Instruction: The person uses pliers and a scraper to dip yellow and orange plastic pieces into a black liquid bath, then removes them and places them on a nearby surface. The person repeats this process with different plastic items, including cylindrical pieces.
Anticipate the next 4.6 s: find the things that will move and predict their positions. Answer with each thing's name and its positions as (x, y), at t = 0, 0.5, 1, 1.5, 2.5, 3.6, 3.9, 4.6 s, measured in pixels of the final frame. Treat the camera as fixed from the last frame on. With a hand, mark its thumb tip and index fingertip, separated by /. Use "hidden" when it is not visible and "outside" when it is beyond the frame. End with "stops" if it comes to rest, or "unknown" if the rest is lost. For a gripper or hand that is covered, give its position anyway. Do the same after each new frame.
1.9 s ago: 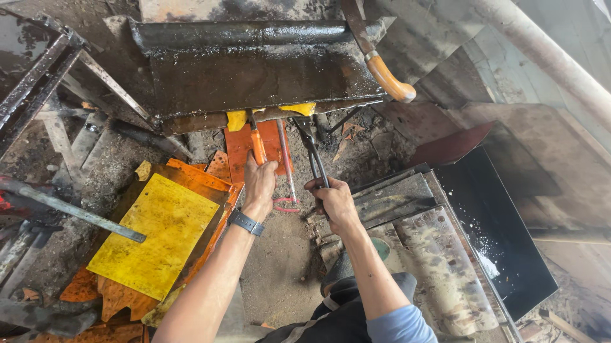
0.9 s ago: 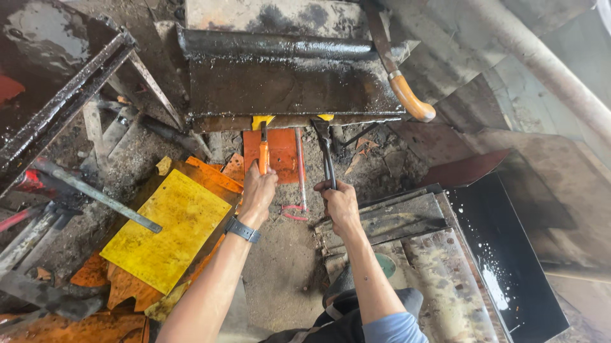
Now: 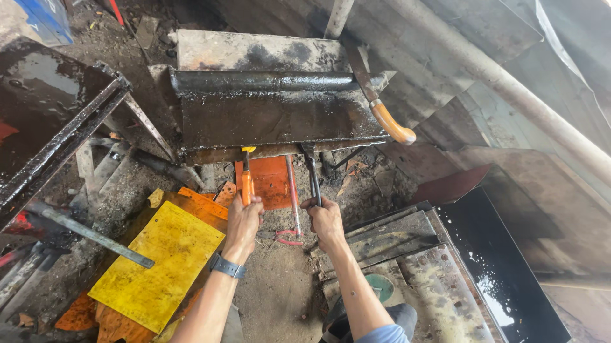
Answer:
orange-handled pliers: (246, 181) (253, 182) (251, 179) (253, 186) (338, 218) (332, 213) stops
black metal tongs: (312, 173) (310, 176) (308, 177) (309, 182) (342, 196) (335, 188) stops
red metal lever rod: (292, 193) (292, 193) (292, 193) (292, 193) (292, 193) (287, 181) (279, 191) (286, 190)
left hand: (261, 206)/(256, 202) (266, 207)/(261, 202) (263, 202)/(259, 197) (266, 204)/(262, 203) (288, 217)/(284, 224) (288, 213)/(289, 219) (281, 219)/(279, 218) (287, 219)/(285, 220)
right hand: (311, 211)/(304, 206) (307, 210)/(301, 205) (304, 211)/(299, 206) (308, 219)/(301, 213) (344, 206)/(337, 213) (338, 201)/(330, 208) stops

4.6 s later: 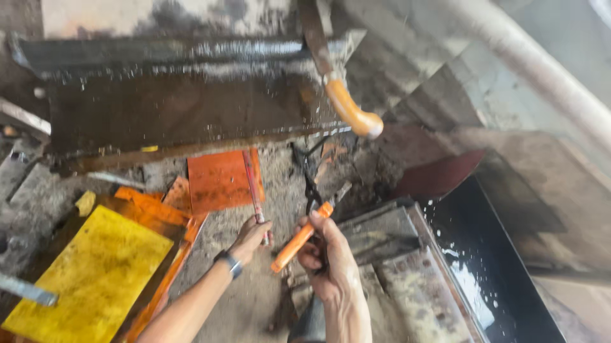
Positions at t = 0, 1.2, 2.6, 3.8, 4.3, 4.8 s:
black metal tongs: (312, 193) (327, 189) (324, 193) (346, 254) hidden hidden
red metal lever rod: (255, 192) (244, 184) (253, 185) stops
left hand: (266, 218)/(264, 219) (257, 222)/(249, 216) (268, 206)/(250, 190) (241, 165)/(243, 162) (235, 151)/(236, 152) (236, 161)/(237, 163)
right hand: (317, 210)/(305, 219) (322, 215)/(312, 221) (318, 220)/(313, 226) (359, 292)/(356, 293) unknown

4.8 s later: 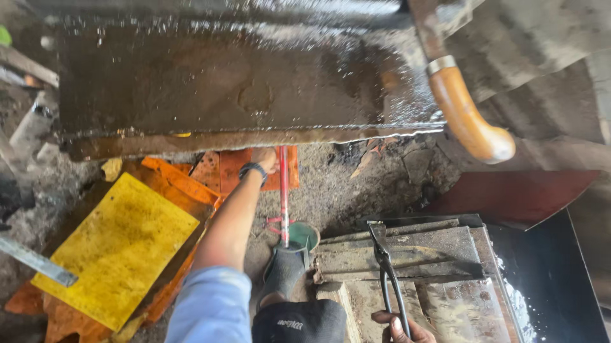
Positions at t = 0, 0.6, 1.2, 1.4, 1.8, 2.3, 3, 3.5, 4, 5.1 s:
orange-handled pliers: hidden (271, 202) (300, 176) (293, 187) (251, 220) (192, 272) (82, 207) (34, 179) (5, 176) (11, 178)
black metal tongs: hidden (391, 301) (385, 302) (396, 304) (448, 332) outside (210, 277) (153, 250) (128, 256) (119, 254)
left hand: (271, 146)/(271, 148) (288, 206)/(289, 202) (305, 212)/(286, 198) (307, 212)/(292, 201) (260, 247)/(259, 240) (196, 311)/(200, 305) (138, 304)/(145, 291) (38, 192)/(35, 189) (14, 192)/outside (12, 194)/outside

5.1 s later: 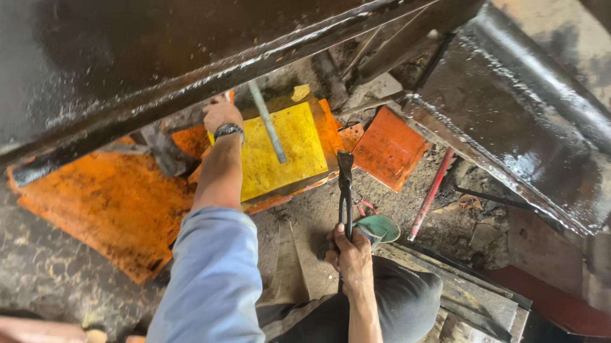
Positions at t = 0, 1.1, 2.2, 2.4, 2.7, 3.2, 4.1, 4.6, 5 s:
orange-handled pliers: (229, 96) (336, 234) (401, 273) (385, 260) (380, 251) (378, 257) (373, 270) (304, 251) (304, 276)
black metal tongs: (345, 193) (355, 233) (415, 286) (403, 277) (397, 263) (396, 270) (392, 283) (335, 283) (316, 297)
machete with wooden handle: outside outside (538, 267) (404, 255) (385, 252) (342, 202) (378, 244) (425, 288) (608, 314)
large orange plastic sheet: hidden hidden hidden hidden hidden hidden (268, 136) (291, 148) (291, 148)
left hand: (224, 106)/(210, 103) (352, 240)/(357, 239) (419, 265)/(414, 268) (405, 255)/(402, 260) (400, 250)/(398, 254) (396, 251)/(408, 251) (395, 259)/(393, 261) (342, 262)/(340, 263) (328, 283)/(324, 281)
right hand: (341, 224)/(332, 239) (361, 296)/(386, 269) (498, 331)/(515, 325) (457, 340)/(464, 322) (440, 339)/(447, 313) (368, 232)/(379, 226) (397, 265)/(413, 246) (462, 327)/(468, 314) outside

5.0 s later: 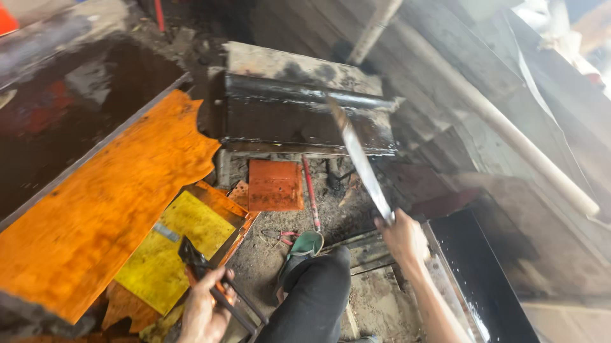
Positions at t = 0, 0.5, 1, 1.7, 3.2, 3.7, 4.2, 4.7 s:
orange-handled pliers: (199, 276) (206, 282) (237, 240) (214, 226) (211, 336) outside outside outside
black metal tongs: (218, 286) (213, 266) (258, 256) (270, 229) (292, 222) (301, 214) (299, 212) (300, 218)
machete with wooden handle: (368, 176) (389, 123) (394, 107) stops
large orange plastic sheet: (110, 205) (110, 205) (110, 205) (110, 205) (129, 296) outside outside outside
left hand: (221, 269)/(220, 272) (234, 271)/(221, 269) (254, 239)/(233, 231) (226, 229)/(222, 222) (226, 303)/(218, 311) outside outside outside
right hand: (376, 219)/(391, 222) (382, 147)/(396, 143) (331, 176)/(339, 156) (272, 253)/(273, 247) (288, 232)/(287, 225) (307, 232)/(304, 228) (311, 232)/(307, 226) (309, 237)/(306, 232)

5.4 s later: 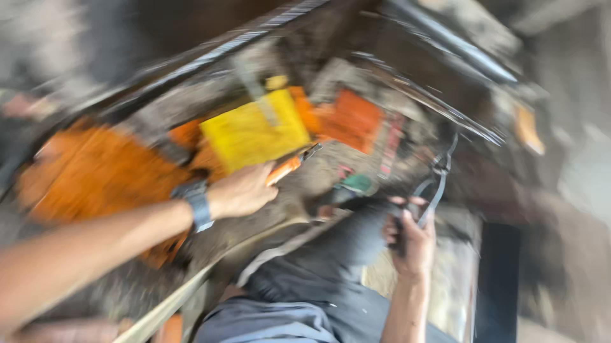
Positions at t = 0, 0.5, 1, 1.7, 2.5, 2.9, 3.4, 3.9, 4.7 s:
orange-handled pliers: (287, 167) (480, 339) outside outside outside outside outside (492, 335) (506, 310)
black metal tongs: (434, 181) outside outside outside outside outside outside outside (502, 336)
gray-stained orange pipe piece: hidden outside outside outside outside outside outside outside (477, 272)
left hand: (273, 191)/(271, 178) outside outside outside outside outside outside outside (511, 332)/(501, 321)
right hand: (404, 216)/(411, 206) outside outside outside outside outside outside outside (478, 331)/(487, 333)

